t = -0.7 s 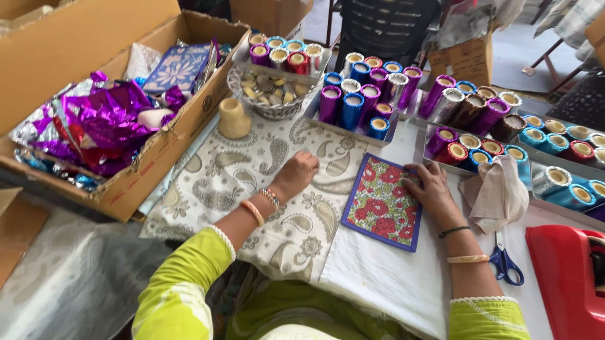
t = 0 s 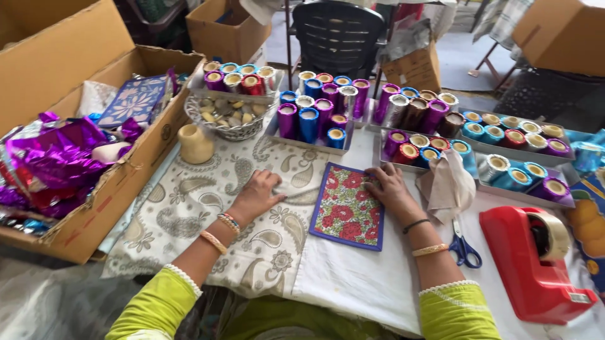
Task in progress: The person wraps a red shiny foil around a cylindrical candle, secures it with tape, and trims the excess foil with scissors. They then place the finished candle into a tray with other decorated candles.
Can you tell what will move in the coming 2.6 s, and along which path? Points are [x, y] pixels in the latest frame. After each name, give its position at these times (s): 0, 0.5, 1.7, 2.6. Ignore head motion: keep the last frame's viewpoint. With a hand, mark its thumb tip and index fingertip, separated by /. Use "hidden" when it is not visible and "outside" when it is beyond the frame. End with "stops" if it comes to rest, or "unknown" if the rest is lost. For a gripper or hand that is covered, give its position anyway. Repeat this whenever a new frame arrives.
left hand: [284, 197]/[279, 183] [278, 175]/[274, 173] [349, 182]/[351, 180] [289, 219]/[293, 205]
right hand: [365, 185]/[367, 172] [363, 182]/[365, 169] [361, 185]/[365, 181] [409, 194]/[409, 188]

